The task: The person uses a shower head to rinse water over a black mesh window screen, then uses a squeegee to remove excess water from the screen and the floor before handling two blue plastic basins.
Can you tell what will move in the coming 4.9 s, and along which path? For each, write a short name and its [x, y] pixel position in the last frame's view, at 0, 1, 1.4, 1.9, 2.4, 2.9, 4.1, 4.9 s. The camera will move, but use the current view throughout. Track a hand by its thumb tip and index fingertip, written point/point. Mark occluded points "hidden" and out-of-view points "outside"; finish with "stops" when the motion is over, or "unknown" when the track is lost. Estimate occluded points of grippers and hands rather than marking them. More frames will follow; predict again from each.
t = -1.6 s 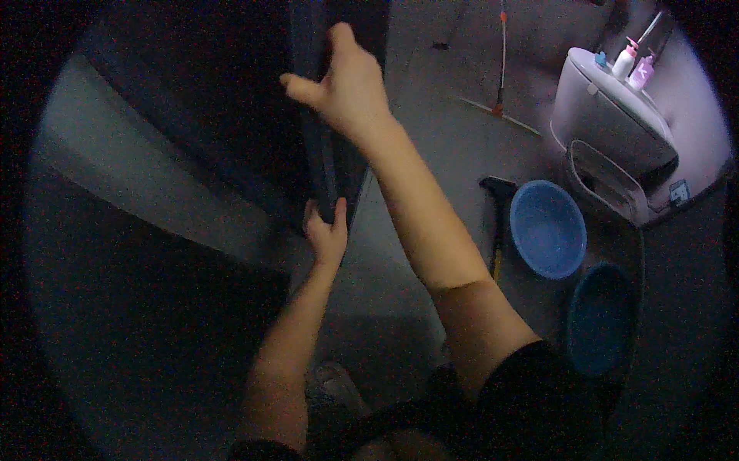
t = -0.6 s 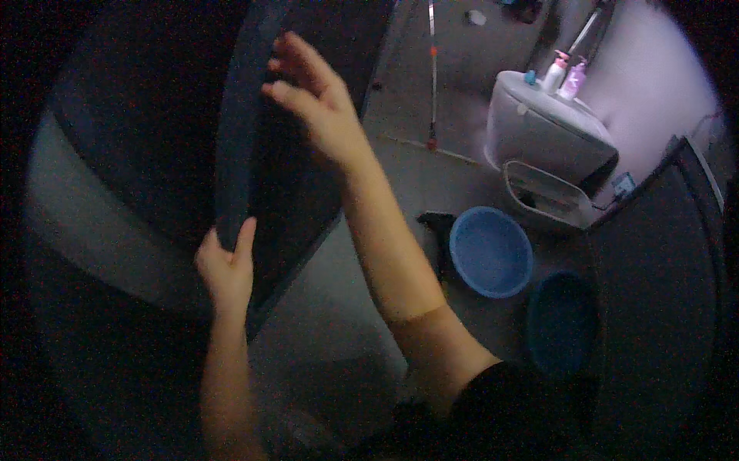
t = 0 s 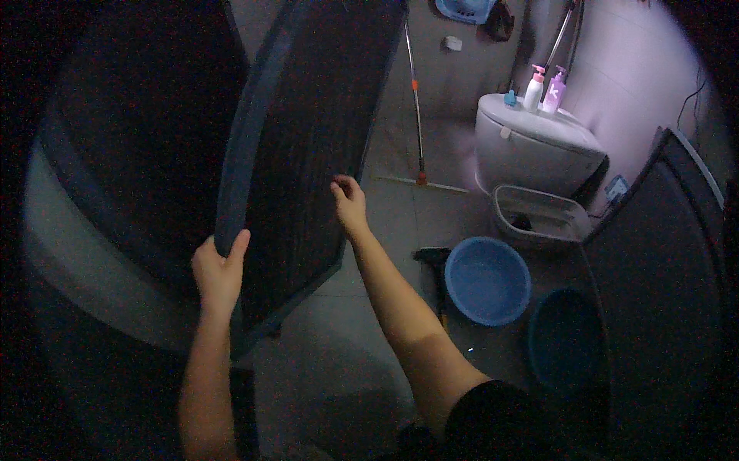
black mesh window screen: [306, 156] [288, 206] [310, 197] [297, 197] [308, 186] [319, 181] [383, 186] [372, 188]
left hand: [244, 233]/[233, 248] [254, 161]/[235, 174] [287, 147]/[266, 154] [275, 140]/[258, 149] [289, 118]/[264, 132] [333, 91]/[301, 91] [403, 87]/[367, 70] [384, 82]/[350, 72]
right hand: [331, 188]/[334, 181] [361, 266]/[358, 269] [372, 261]/[370, 263] [365, 269]/[365, 269] [367, 260]/[365, 263] [381, 256]/[378, 259] [405, 261]/[403, 264] [404, 257]/[401, 260]

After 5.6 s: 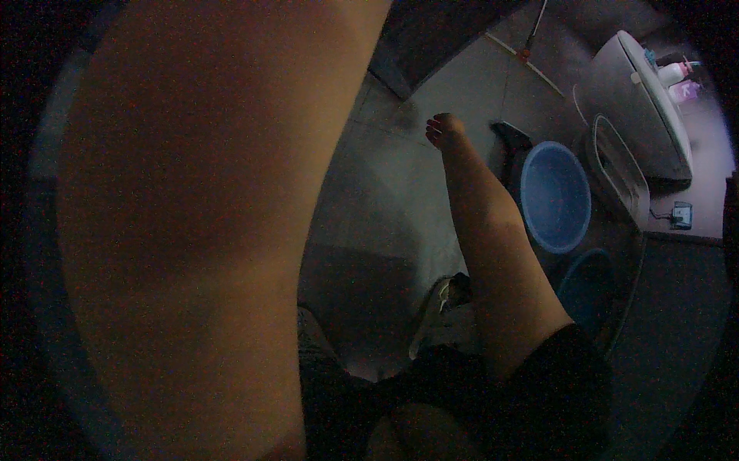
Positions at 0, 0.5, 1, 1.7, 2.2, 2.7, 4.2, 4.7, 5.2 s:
black mesh window screen: [431, 29] [428, 30] [421, 34] outside outside [463, 3] [462, 2] outside [547, 56]
left hand: outside outside outside outside outside outside outside [434, 21]/[409, 17] [436, 21]/[429, 6]
right hand: [439, 115]/[435, 117] [439, 114]/[435, 117] [440, 115]/[436, 119] [430, 116]/[429, 119] [425, 116]/[423, 119] [423, 116]/[422, 120] outside outside outside

